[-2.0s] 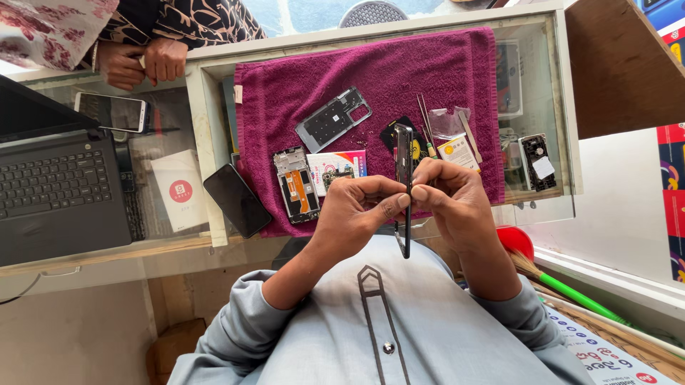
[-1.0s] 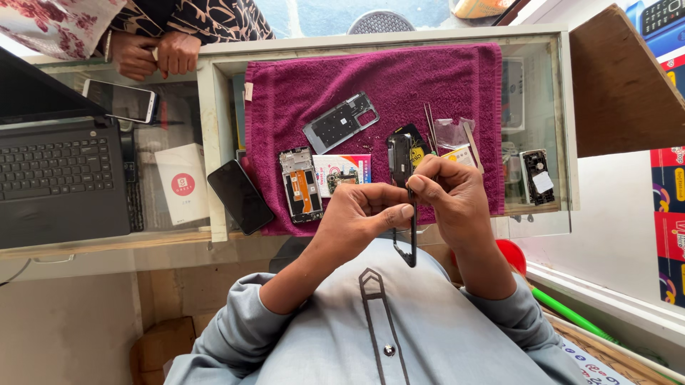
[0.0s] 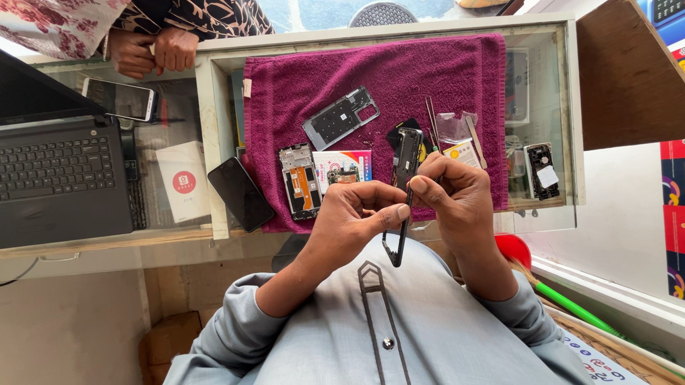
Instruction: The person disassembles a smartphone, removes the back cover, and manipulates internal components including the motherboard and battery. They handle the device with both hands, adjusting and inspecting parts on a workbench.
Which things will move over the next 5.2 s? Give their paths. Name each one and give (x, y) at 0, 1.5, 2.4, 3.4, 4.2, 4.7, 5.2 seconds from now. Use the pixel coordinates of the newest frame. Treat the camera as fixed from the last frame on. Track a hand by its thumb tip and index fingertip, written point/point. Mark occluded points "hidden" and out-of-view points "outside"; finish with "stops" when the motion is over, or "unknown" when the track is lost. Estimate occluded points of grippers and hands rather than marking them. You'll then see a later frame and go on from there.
black phone mid-frame: (404, 196) (405, 203) (404, 209) (396, 221) stops
left hand: (404, 210)/(408, 200) (403, 210)/(409, 211) (401, 212)/(404, 214) (393, 231)/(395, 235) (395, 244)/(396, 235) stops
right hand: (417, 181)/(417, 188) (419, 184)/(420, 196) (416, 195)/(421, 203) (400, 220)/(411, 223) stops

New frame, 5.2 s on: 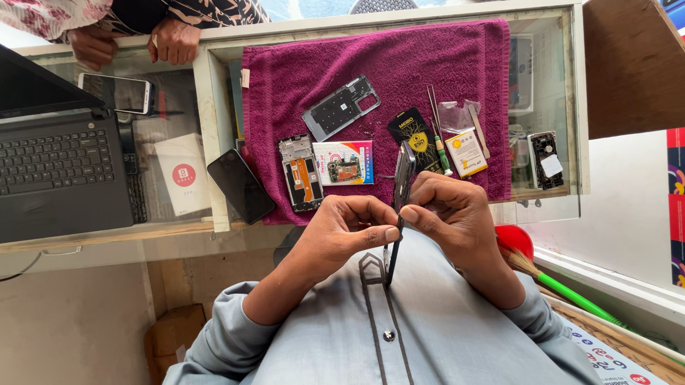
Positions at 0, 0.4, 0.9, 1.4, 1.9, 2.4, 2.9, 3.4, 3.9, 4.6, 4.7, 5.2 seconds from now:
black phone mid-frame: (397, 213) (397, 213) (398, 214) (397, 216) (396, 218) (387, 209) (381, 210) (388, 214) (423, 212) (455, 213) (451, 214) (422, 207)
left hand: (395, 235)/(398, 225) (395, 234)/(398, 225) (394, 235)/(397, 229) (393, 238)/(397, 230) (392, 238)/(395, 233) (381, 224)/(384, 220) (371, 212)/(374, 212) (371, 224)/(385, 217) (407, 232)/(415, 225) (457, 239)/(454, 232) (452, 236)/(449, 230) (394, 214)/(400, 210)
right hand: (402, 215)/(413, 219) (403, 215)/(413, 218) (402, 216)/(414, 221) (401, 218)/(413, 223) (403, 222)/(412, 225) (432, 197)/(423, 204) (417, 177)/(409, 179) (419, 193)/(396, 201) (438, 193)/(431, 202) (455, 190)/(447, 200) (456, 191)/(446, 201) (453, 187)/(440, 199)

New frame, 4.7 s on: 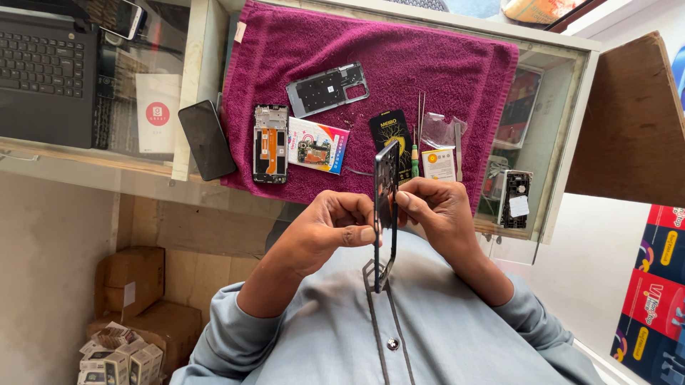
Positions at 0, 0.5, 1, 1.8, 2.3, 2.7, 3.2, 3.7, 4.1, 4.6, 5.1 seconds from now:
black phone mid-frame: (384, 215) (354, 199) (307, 183) (279, 167) (283, 171) (282, 171) (277, 167) (252, 153) (251, 152) (253, 153) (261, 167)
left hand: (369, 234)/(374, 229) (317, 196)/(328, 195) (256, 172)/(268, 176) (232, 172)/(247, 174) (250, 180)/(258, 179) (249, 179)/(258, 179) (247, 176)/(257, 175) (235, 166)/(246, 166) (238, 166)/(248, 166) (235, 166)/(248, 167) (218, 166)/(236, 170)
right hand: (400, 195)/(391, 203) (394, 189)/(382, 198) (360, 180)/(351, 188) (317, 157)/(312, 162) (309, 160)/(306, 163) (310, 158)/(303, 159) (300, 151)/(298, 159) (317, 147)/(319, 147) (366, 131)/(367, 124) (347, 129)/(342, 133) (289, 156)/(289, 156)

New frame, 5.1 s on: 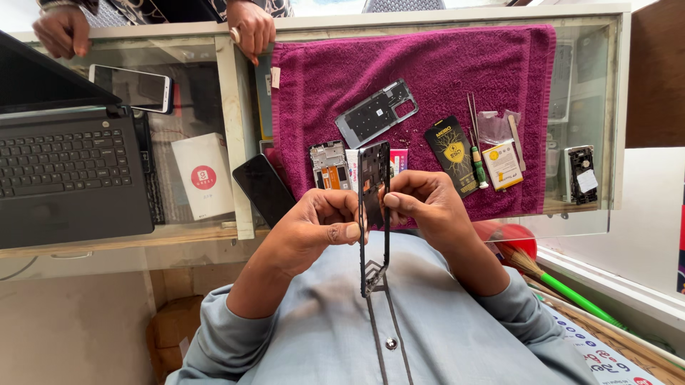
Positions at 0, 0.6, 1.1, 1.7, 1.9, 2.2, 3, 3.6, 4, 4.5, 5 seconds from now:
black phone mid-frame: (375, 216) (386, 215) (379, 226) (393, 246) (393, 244) (391, 234) (372, 197) (371, 197) (373, 199) (373, 199) (366, 188)
left hand: (355, 231)/(360, 228) (373, 242)/(374, 233) (337, 237)/(347, 235) (342, 256)/(352, 250) (345, 256)/(358, 251) (359, 252)/(368, 250) (374, 207)/(372, 202) (373, 209)/(374, 202) (371, 211)/(375, 205) (372, 210)/(374, 203) (367, 207)/(369, 200)
right hand: (388, 196)/(383, 195) (394, 194)/(393, 193) (422, 210)/(409, 209) (445, 231)/(428, 228) (442, 226)/(426, 224) (428, 209)/(416, 208) (405, 191)/(399, 187) (386, 214)/(384, 199) (385, 215)/(383, 203) (384, 217)/(383, 205) (381, 221)/(385, 207)

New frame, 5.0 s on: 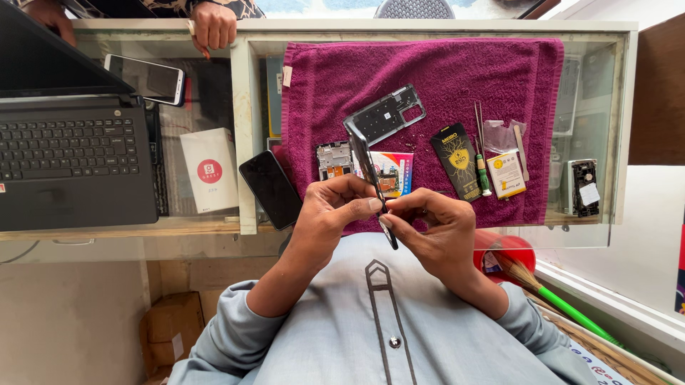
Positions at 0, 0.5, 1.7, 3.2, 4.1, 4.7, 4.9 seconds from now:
black phone mid-frame: (372, 185) (369, 189) (372, 187) (380, 195) (378, 198) (376, 203) (373, 203)
right hand: (386, 218)/(390, 205) (382, 219)/(388, 211) (384, 218)/(393, 206) (387, 223)/(393, 206) (384, 225)/(391, 207) (418, 213)/(418, 201) (444, 240)/(452, 227)

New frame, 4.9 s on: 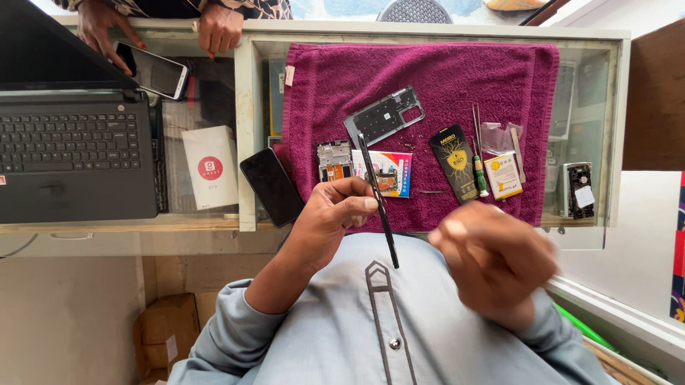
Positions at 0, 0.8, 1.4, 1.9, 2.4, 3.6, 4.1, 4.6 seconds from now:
black phone mid-frame: (378, 200) (374, 182) (439, 144) (462, 151) (458, 149) stops
phone display assembly with orange flex cable: (336, 171) (336, 171) (336, 171) (336, 171) (336, 171) (340, 171) (334, 172) (356, 177)
phone motherboard with copper shield: (385, 181) (385, 181) (385, 181) (385, 181) (385, 181) (389, 180) (391, 173) (433, 135)
left hand: (372, 203)/(372, 199) (370, 183)/(371, 182) (440, 154)/(440, 151) (469, 158)/(464, 154) (471, 162)/(464, 159) (361, 193)/(320, 171) (358, 191)/(318, 171) (385, 201)/(347, 171)
right hand: (449, 236)/(458, 222) (452, 361)/(505, 378) (507, 182)/(518, 195) (501, 186)/(512, 197) (486, 179)/(499, 189) (392, 195)/(395, 171) (393, 188)/(402, 164) (427, 158)/(438, 131)

